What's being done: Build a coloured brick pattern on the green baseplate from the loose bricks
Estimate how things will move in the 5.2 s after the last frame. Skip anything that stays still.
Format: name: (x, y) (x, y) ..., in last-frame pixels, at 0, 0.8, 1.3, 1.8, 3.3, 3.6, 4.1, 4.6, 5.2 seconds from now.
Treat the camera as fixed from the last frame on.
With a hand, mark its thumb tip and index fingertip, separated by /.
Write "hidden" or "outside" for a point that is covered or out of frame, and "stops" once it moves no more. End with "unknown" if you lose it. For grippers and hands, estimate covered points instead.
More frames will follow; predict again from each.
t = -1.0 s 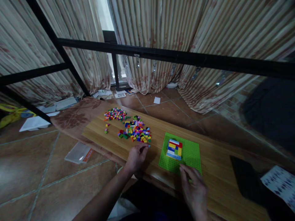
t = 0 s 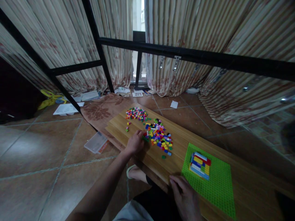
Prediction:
blue rectangular brick: hidden hidden hidden hidden (210, 186) (206, 184) (218, 172) (209, 164) (209, 164)
left hand: (142, 141)/(147, 133) (146, 132)/(150, 129) (145, 129)/(151, 127) (146, 133)/(148, 134) (205, 187)/(211, 180) (200, 182)/(210, 175) (190, 164)/(195, 153) (199, 157)/(197, 149) (203, 160)/(198, 149)
right hand: (172, 182)/(169, 180) (169, 177)/(167, 174) (169, 178)/(166, 174) (169, 175)/(166, 173) (214, 193)/(215, 185) (214, 192)/(213, 183) (221, 178)/(218, 173) (213, 168)/(211, 163) (212, 168)/(210, 162)

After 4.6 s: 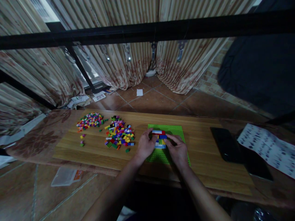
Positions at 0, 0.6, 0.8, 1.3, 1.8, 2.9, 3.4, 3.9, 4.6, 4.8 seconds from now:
dark green brick: hidden hidden hidden hidden hidden hidden hidden (158, 159) (162, 147) (162, 144)
left hand: (155, 136)/(154, 129) (159, 137)/(155, 128) (159, 136)/(154, 128) (160, 137)/(154, 129) (151, 137)/(150, 131) (123, 163)/(127, 161) (122, 160)/(125, 160) (145, 161)/(147, 153) (160, 150)/(161, 144) (157, 148)/(160, 141)
right hand: (166, 139)/(165, 135) (165, 139)/(164, 135) (165, 139)/(164, 136) (165, 135)/(164, 138) (174, 136)/(171, 137) (112, 146)/(114, 146) (112, 146)/(111, 146) (162, 158)/(157, 154) (166, 147)/(166, 145) (166, 143)/(166, 142)

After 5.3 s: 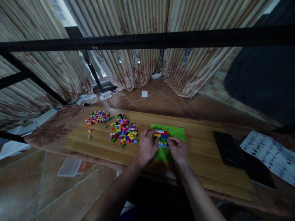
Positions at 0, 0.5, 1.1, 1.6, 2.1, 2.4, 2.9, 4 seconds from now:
left hand: (157, 139)/(157, 132) (160, 137)/(157, 129) (160, 137)/(157, 129) (137, 149)/(139, 143) (123, 151)/(127, 150) (122, 155)/(126, 153) stops
right hand: (167, 138)/(167, 139) (168, 139)/(167, 139) (167, 138)/(167, 139) (161, 156)/(159, 154) (135, 154)/(132, 153) (133, 136)/(133, 131) (127, 135)/(125, 136) (124, 133)/(124, 133)

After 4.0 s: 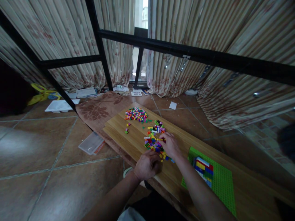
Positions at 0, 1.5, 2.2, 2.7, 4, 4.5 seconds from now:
narrow yellow brick: hidden (168, 149) (195, 179) (202, 181) (208, 176) (206, 175)
left hand: (157, 165)/(162, 165) (160, 160)/(164, 158) (197, 181)/(199, 180) (199, 180)/(201, 175) (206, 172)/(206, 173) (204, 172)/(204, 173)
right hand: (160, 140)/(159, 140) (170, 150)/(168, 145) (201, 185)/(201, 174) (210, 189)/(208, 181) (217, 183)/(217, 175) (215, 177)/(213, 174)

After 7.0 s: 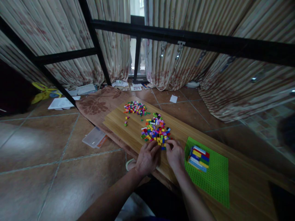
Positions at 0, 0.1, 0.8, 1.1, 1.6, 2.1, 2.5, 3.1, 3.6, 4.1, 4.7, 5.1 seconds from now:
small blue brick: (164, 148) (164, 148) (162, 142) (164, 141) (163, 146) (172, 143) (168, 148) (167, 149) (162, 149) hidden hidden hidden
small yellow brick: hidden hidden hidden hidden hidden (170, 146) (166, 150) (158, 151) hidden hidden hidden hidden
left hand: (158, 154)/(162, 147) (158, 154)/(161, 146) (158, 154)/(161, 147) (159, 148)/(159, 142) (163, 148)/(166, 147) (157, 139)/(159, 136) (166, 150)/(169, 151) (157, 151)/(159, 153) (150, 140)/(152, 140) (141, 129)/(143, 130) (138, 131)/(139, 131) (139, 131)/(140, 131)
right hand: (167, 143)/(166, 142) (166, 142)/(165, 141) (161, 141)/(161, 140) (166, 144)/(166, 140) (168, 149)/(164, 145) (172, 147)/(173, 143) (169, 151)/(169, 146) (166, 148)/(166, 147) (166, 141)/(165, 139) (157, 145)/(162, 138) (149, 133)/(145, 128) (146, 132)/(145, 130)

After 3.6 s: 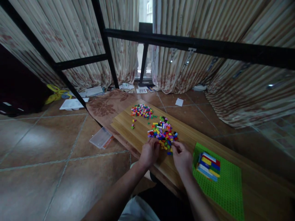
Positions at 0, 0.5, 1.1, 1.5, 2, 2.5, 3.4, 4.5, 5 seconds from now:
red brick: (152, 134) (152, 134) (152, 134) (153, 134) (161, 138) (191, 174) (206, 163) (208, 165) hidden
left hand: (157, 144)/(159, 144) (148, 132)/(150, 133) (145, 134)/(146, 134) (146, 134)/(147, 134) (151, 133)/(152, 132) (191, 172)/(191, 172) (203, 164)/(205, 162) (205, 169)/(209, 164) (207, 174)/(208, 165)
right hand: (174, 146)/(173, 143) (164, 149)/(170, 142) (156, 136)/(152, 131) (153, 135)/(151, 133) (160, 139)/(160, 135) (193, 176)/(190, 173) (230, 191)/(223, 185) (230, 183)/(223, 172) (214, 178)/(213, 167)

